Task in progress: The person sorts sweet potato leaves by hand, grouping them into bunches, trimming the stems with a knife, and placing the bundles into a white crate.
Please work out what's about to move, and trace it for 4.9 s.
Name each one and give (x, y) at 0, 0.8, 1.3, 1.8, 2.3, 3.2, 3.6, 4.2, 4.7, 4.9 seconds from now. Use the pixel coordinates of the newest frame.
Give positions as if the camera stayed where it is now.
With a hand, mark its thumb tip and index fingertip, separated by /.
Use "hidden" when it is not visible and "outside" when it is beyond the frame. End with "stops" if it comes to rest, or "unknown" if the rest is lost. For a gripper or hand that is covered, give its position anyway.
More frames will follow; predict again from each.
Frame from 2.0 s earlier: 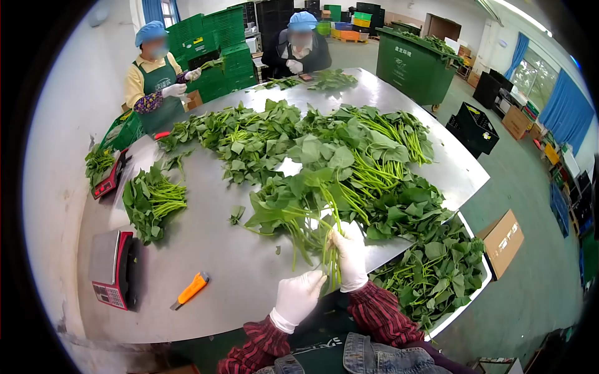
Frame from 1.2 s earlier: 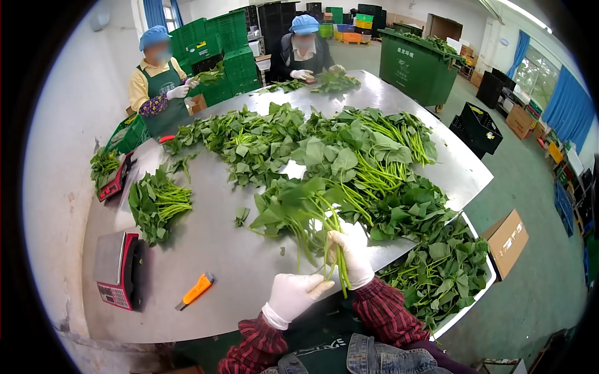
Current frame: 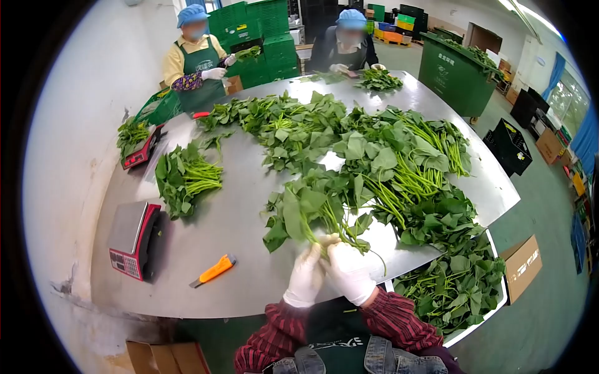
large bunch of sweet potato leaves: (299, 217) (239, 241) (261, 224) (270, 205) (244, 222) (264, 233) (231, 241) (232, 248) (236, 237) (252, 226)
small cluster of leafy stems: hidden hidden hidden hidden hidden hidden (327, 200) (343, 176) (368, 168) (321, 180)
left hand: (316, 245)/(328, 236) (263, 255)/(273, 255) (303, 244)/(307, 239) (314, 224)/(315, 224) (288, 235)/(295, 231) (301, 246)/(306, 248) (252, 243)/(259, 233) (253, 250)/(261, 247) (273, 244)/(276, 241) (307, 236)/(307, 230)
right hand: (324, 260)/(331, 255) (342, 240)/(351, 241) (361, 222)/(364, 225) (340, 248)/(339, 241) (327, 242)/(331, 240) (330, 256)/(324, 257) (426, 232)/(434, 238) (368, 202)/(373, 211) (374, 205)/(372, 221) (340, 235)/(347, 241)

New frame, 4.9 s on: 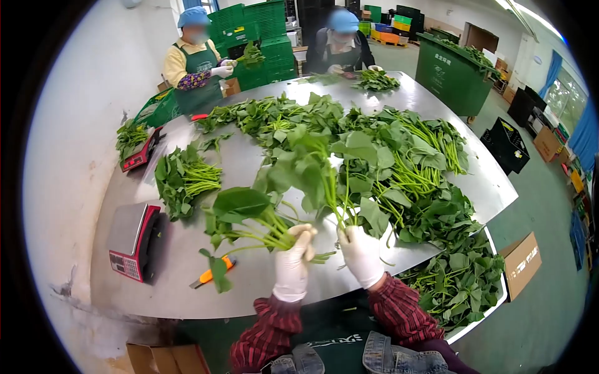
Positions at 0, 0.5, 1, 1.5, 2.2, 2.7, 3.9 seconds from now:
large bunch of sweet potato leaves: (253, 224) (259, 229) (238, 218) (286, 215) (261, 228) (264, 226) (276, 223)
small cluster of leafy stems: (320, 178) (314, 191) hidden hidden hidden hidden hidden
left hand: (307, 234)/(307, 227) (308, 249)/(305, 247) (259, 229)/(262, 227) (306, 253)/(313, 256) (285, 248)/(286, 248) (304, 258)/(298, 252) (305, 258)/(313, 254)
right hand: (339, 232)/(347, 238) (315, 243)/(313, 248) (378, 227)/(373, 236) (306, 237)/(308, 243) (375, 231)/(376, 249) (320, 280)/(324, 277) (331, 242)/(339, 244)

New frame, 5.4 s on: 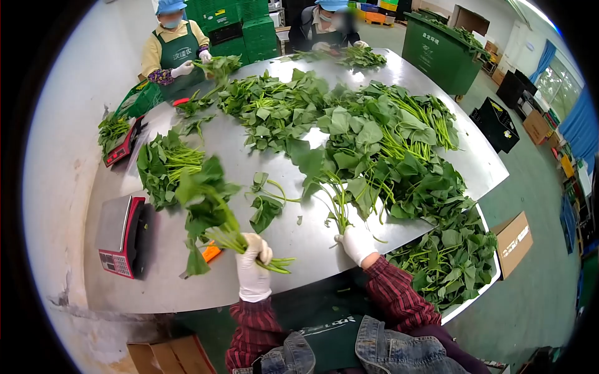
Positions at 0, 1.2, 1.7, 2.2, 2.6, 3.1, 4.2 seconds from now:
large bunch of sweet potato leaves: (213, 217) (247, 204) (264, 205) (285, 210) (230, 207) (235, 209) (203, 215)
left hand: (255, 237)/(250, 242) (283, 225)/(282, 220) (292, 233)/(296, 231) (312, 226)/(316, 228) (247, 221)/(255, 213) (256, 228)/(262, 224) (232, 231)/(235, 224)
right hand: (335, 238)/(346, 236) (305, 261)/(319, 262) (307, 219)/(305, 232) (420, 268)/(402, 279) (436, 262)/(442, 274) (336, 212)/(336, 209) (352, 167)/(372, 170)

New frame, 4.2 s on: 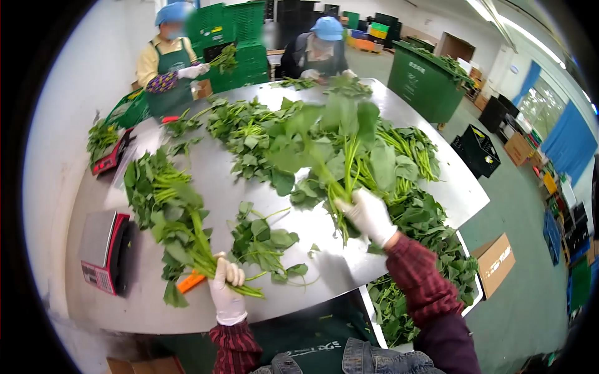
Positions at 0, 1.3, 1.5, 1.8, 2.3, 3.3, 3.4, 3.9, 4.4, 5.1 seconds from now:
large bunch of sweet potato leaves: (192, 243) (179, 264) (188, 255) (231, 224) (230, 228) (213, 237) (202, 242) (205, 235) (236, 235) (252, 240)
leafy sweet potato sprig: hidden (296, 206) (296, 193) (271, 196) (284, 198) (322, 237) (360, 273) hidden hidden hidden
left hand: (220, 260)/(223, 254) (211, 271)/(213, 268) (229, 264)/(229, 261) (275, 244)/(267, 238) (274, 250)/(265, 246) (242, 253)/(247, 250) (225, 251)/(232, 247) (224, 267)/(241, 265) (256, 274)/(265, 271) (276, 285)/(280, 283)
right hand: (338, 203)/(356, 205) (303, 255)/(314, 253) (308, 248)/(315, 247) (287, 265)/(294, 262) (273, 242)/(279, 250) (277, 278)/(283, 277) (293, 286)/(295, 286) (318, 256)/(327, 263) (292, 257)/(291, 253) (288, 252)/(289, 240)

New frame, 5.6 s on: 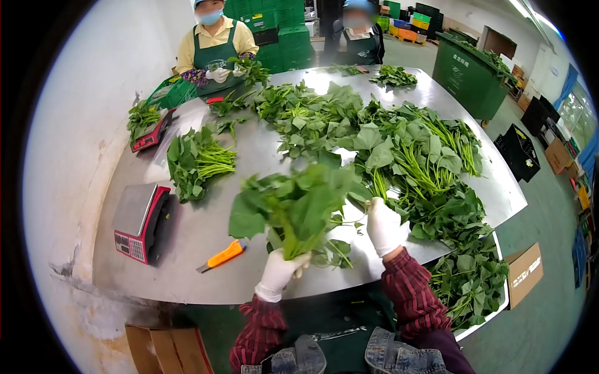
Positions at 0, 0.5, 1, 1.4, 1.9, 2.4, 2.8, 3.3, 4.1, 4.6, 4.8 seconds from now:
large bunch of sweet potato leaves: (295, 211) (225, 221) (224, 219) (218, 219) (276, 212) (225, 215) (254, 212) (237, 214) (261, 218) (267, 216) (262, 210)
cluster of long leafy stems: (376, 170) (381, 173) (382, 171) (362, 137) (364, 186) stops
left hand: (307, 256)/(307, 258) (258, 246)/(262, 236) (257, 248)/(261, 238) (259, 246)/(261, 237) (304, 239)/(300, 228) (264, 243)/(267, 238) (285, 256)/(286, 241) (268, 242)/(271, 238) (293, 256)/(294, 246) (285, 251)/(289, 240) (283, 248)/(286, 239)
right hand: (369, 207)/(372, 207) (375, 211)/(389, 215) (392, 182)/(393, 186) (358, 190)/(367, 203) (315, 262)/(323, 258) (330, 246)/(337, 244) (284, 242)/(291, 244) (310, 270)/(306, 263) (311, 197)/(321, 208) (340, 203)/(343, 220) (325, 221)/(336, 236)

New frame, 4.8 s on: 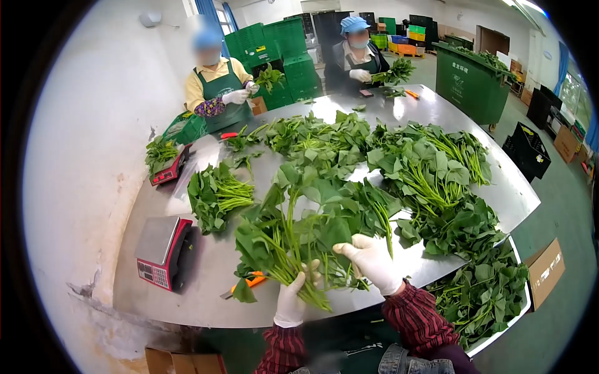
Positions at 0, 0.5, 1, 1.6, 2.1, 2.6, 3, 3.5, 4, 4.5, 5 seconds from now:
large bunch of sweet potato leaves: (281, 239) (276, 248) (258, 251) (266, 257) (271, 241) (280, 240) (269, 241) (253, 231) (236, 235) (254, 233) (282, 235)
cluster of long leafy stems: (376, 206) (376, 206) (378, 213) (340, 199) hidden hidden hidden hidden hidden hidden hidden
left hand: (301, 272)/(304, 265) (303, 274)/(304, 265) (290, 278)/(283, 271) (306, 273)/(303, 272) (310, 275)/(309, 270) (316, 285)/(312, 276) (304, 281)/(308, 274) (261, 268)/(272, 258) (248, 279)/(262, 268) (264, 279)/(279, 270) (289, 279)/(310, 274)
right hand: (337, 246)/(348, 259) (353, 255)/(365, 246) (389, 251)/(394, 255) (360, 263)/(363, 263) (323, 289)/(332, 272) (316, 288)/(333, 282) (331, 291)/(336, 287) (412, 281)/(412, 278) (352, 269)/(372, 271) (336, 264)/(348, 274) (301, 262)/(309, 272)

